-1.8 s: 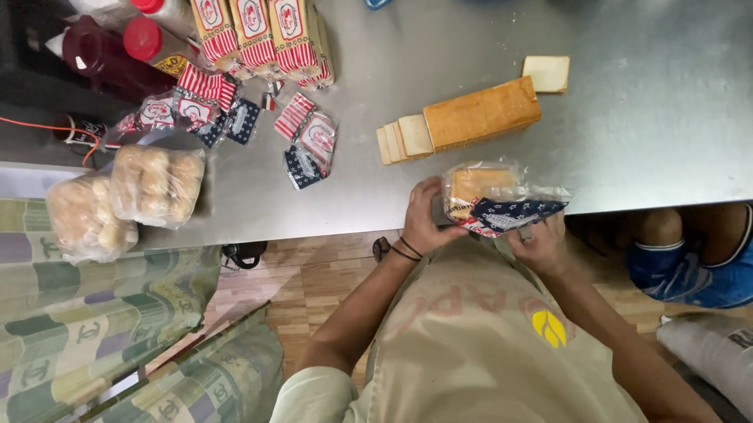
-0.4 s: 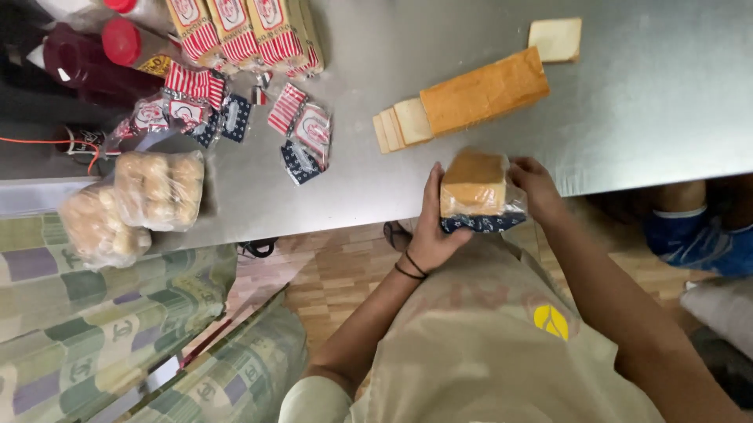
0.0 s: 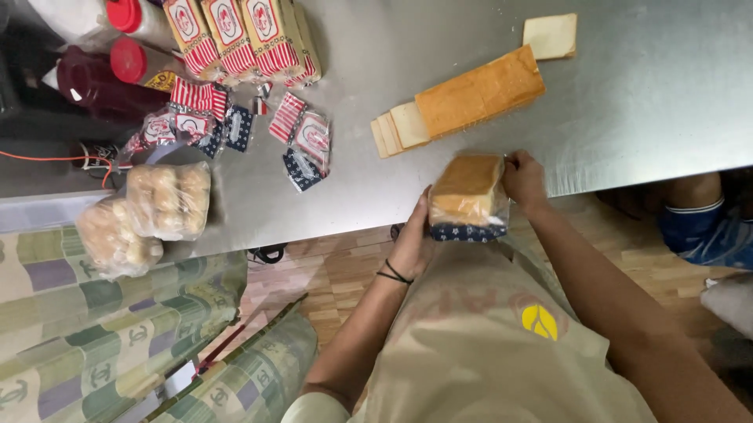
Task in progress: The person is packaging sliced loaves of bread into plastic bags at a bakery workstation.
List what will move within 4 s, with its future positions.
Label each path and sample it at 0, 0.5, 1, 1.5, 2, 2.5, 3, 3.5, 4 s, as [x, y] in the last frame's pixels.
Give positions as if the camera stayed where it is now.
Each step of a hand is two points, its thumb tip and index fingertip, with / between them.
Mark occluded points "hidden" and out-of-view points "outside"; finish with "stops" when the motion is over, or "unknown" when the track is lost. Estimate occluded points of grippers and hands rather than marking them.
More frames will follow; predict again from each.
sliced loaf in printed plastic bag: [468, 196] [457, 212] [465, 172] [441, 181] [440, 179] [419, 196] [420, 201] [414, 203] [410, 210]
left hand: [427, 179]/[438, 172] [430, 208]/[445, 220] [435, 189]/[452, 145] [434, 193]/[420, 158] [430, 199]/[403, 162] [352, 199]/[359, 194] [353, 210]/[357, 205] [365, 206]/[365, 192] [377, 228]/[375, 230]
right hand: [506, 163]/[508, 160] [505, 154]/[497, 156] [493, 203]/[482, 199] [477, 181]/[477, 157] [444, 185]/[456, 127] [502, 138]/[494, 130] [487, 140]/[472, 126] [471, 167]/[477, 175] [487, 185]/[478, 188]

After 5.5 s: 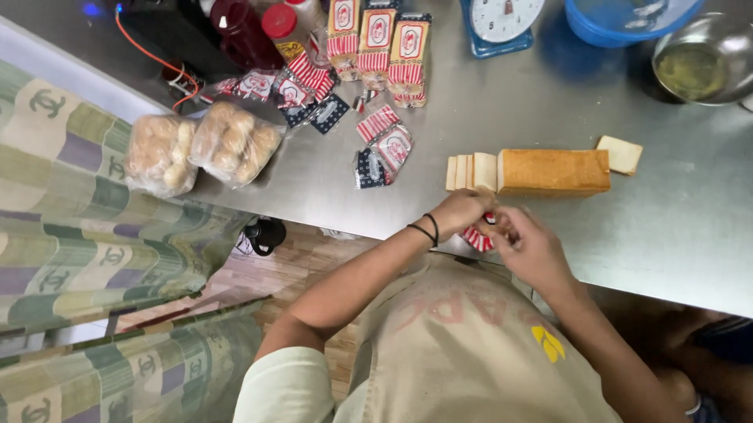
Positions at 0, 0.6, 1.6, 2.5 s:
sliced loaf in printed plastic bag: [480, 230] [501, 224] [484, 203] [501, 198]
left hand: [495, 207]/[496, 215] [483, 209]/[479, 206] [499, 213]/[500, 207] [505, 213]/[499, 203]
right hand: [489, 237]/[494, 213] [524, 217]/[535, 223] [512, 197]/[502, 192] [517, 211]/[509, 207]

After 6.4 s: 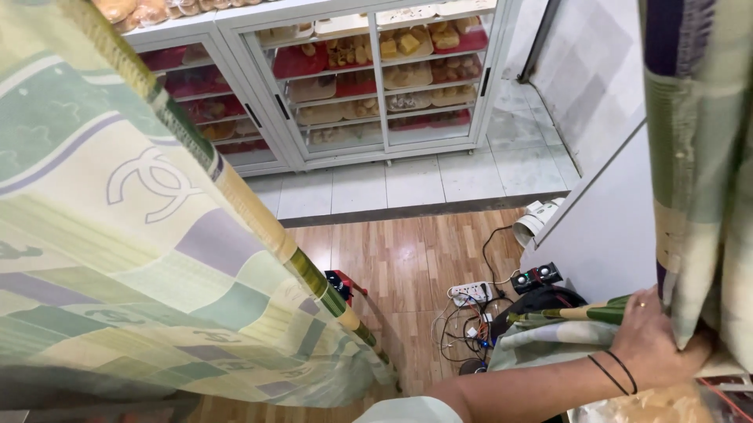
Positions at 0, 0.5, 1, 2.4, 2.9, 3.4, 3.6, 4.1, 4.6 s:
left hand: [704, 335]/[696, 333] [734, 357]/[728, 332] [585, 400]/[569, 368] outside outside outside outside outside outside

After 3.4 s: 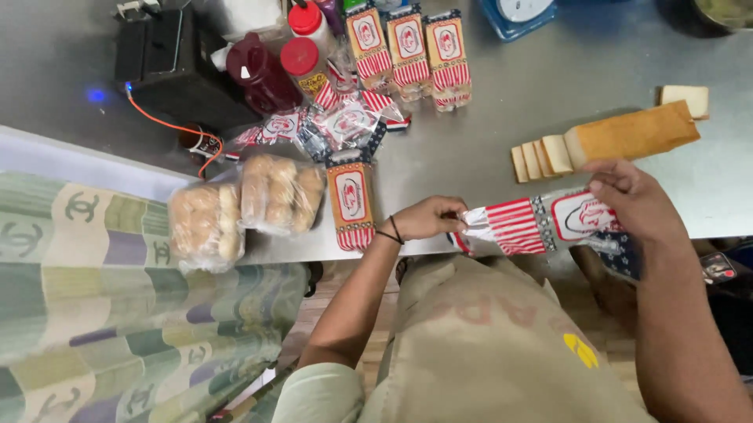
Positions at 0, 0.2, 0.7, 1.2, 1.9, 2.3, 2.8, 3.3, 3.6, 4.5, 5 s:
stars-and-stripes plastic bread bag: [547, 223] [545, 209] [516, 246] [508, 263] [493, 243] [461, 244] [456, 239] [432, 192] [460, 159] [551, 159] [545, 152]
left hand: [466, 226]/[467, 225] [480, 211]/[475, 218] [519, 252]/[510, 238] [489, 261]/[489, 253] [447, 244]/[451, 227] [422, 240]/[428, 221] [425, 241]/[437, 211] [451, 192]/[445, 189] [482, 172]/[486, 176] [562, 157]/[544, 153] [552, 152]/[549, 160]
right hand: [592, 185]/[585, 171] [630, 182]/[633, 173] [551, 237]/[550, 233] [541, 268]/[544, 240] [509, 280]/[505, 251] [482, 270]/[482, 244] [484, 236]/[483, 221] [550, 207]/[541, 181] [746, 137]/[737, 122] outside [670, 119]/[679, 98]

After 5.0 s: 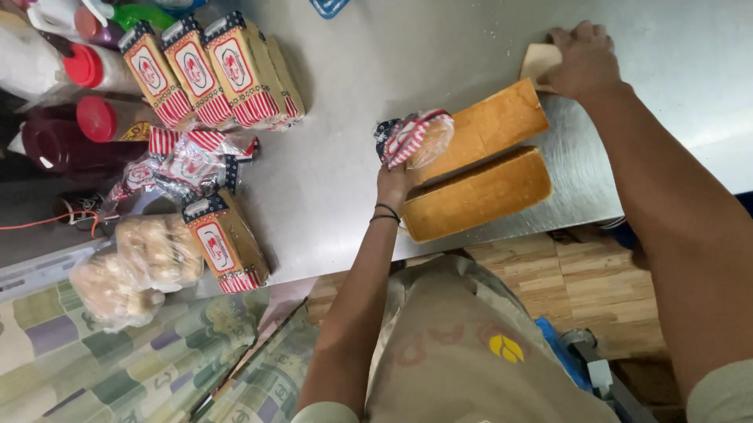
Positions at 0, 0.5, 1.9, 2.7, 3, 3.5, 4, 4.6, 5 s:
sliced loaf of bread: [482, 127] [477, 135] [308, 187] [313, 220] [298, 243] [290, 272] [267, 290] [292, 286] [301, 273]
stars-and-stripes plastic bread bag: [414, 139] [404, 137] [261, 235] [292, 239] [253, 273] [276, 273] [245, 230] [287, 273] [310, 276]
end slice of bread: [542, 65] [545, 104] hidden hidden hidden hidden hidden hidden hidden
left hand: [400, 156]/[406, 160] [397, 161]/[402, 165] [286, 237]/[289, 236] [268, 246]/[274, 244] [248, 270]/[260, 262] [252, 285]/[242, 267] [244, 251]/[220, 237] [292, 307]/[276, 300] [305, 315]/[272, 290]
right hand: [541, 77]/[555, 41] [551, 107]/[550, 98] [328, 194]/[342, 161] [341, 224]/[333, 217] [339, 232]/[337, 228] [293, 281]/[289, 232] [281, 291]/[274, 242] [311, 280]/[314, 268] [339, 276]/[340, 273]

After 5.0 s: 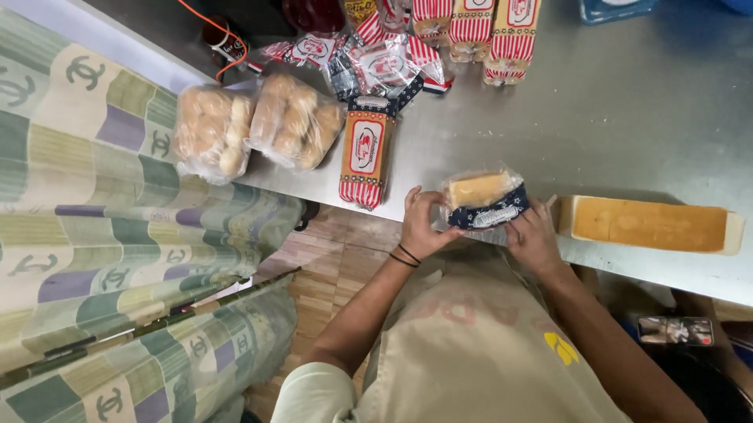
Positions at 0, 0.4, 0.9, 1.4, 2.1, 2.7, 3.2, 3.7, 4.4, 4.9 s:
sliced loaf of bread: [482, 197] [475, 194] [481, 187] [473, 190] [441, 224] [476, 178] [497, 175] [488, 164] [477, 159] [451, 181]
stars-and-stripes plastic bread bag: [486, 206] [476, 204] [482, 197] [475, 198] [438, 230] [476, 180] [501, 174] [501, 164] [484, 163] [467, 181]
left hand: [469, 237]/[442, 199] [460, 232]/[444, 180] [462, 232]/[449, 184] [455, 218]/[451, 161] [420, 208]/[432, 224] [451, 176]/[478, 152] [484, 181]/[465, 147] [451, 152]/[452, 130] [425, 142]/[427, 140] [412, 191]/[409, 189]
right hand: [505, 221]/[507, 219] [502, 213]/[501, 206] [494, 194]/[496, 184] [484, 197]/[484, 192] [503, 189]/[496, 185] [485, 202]/[472, 198] [529, 149]/[530, 146] [577, 141]/[573, 130] [542, 144]/[545, 152] [530, 176]/[527, 180]

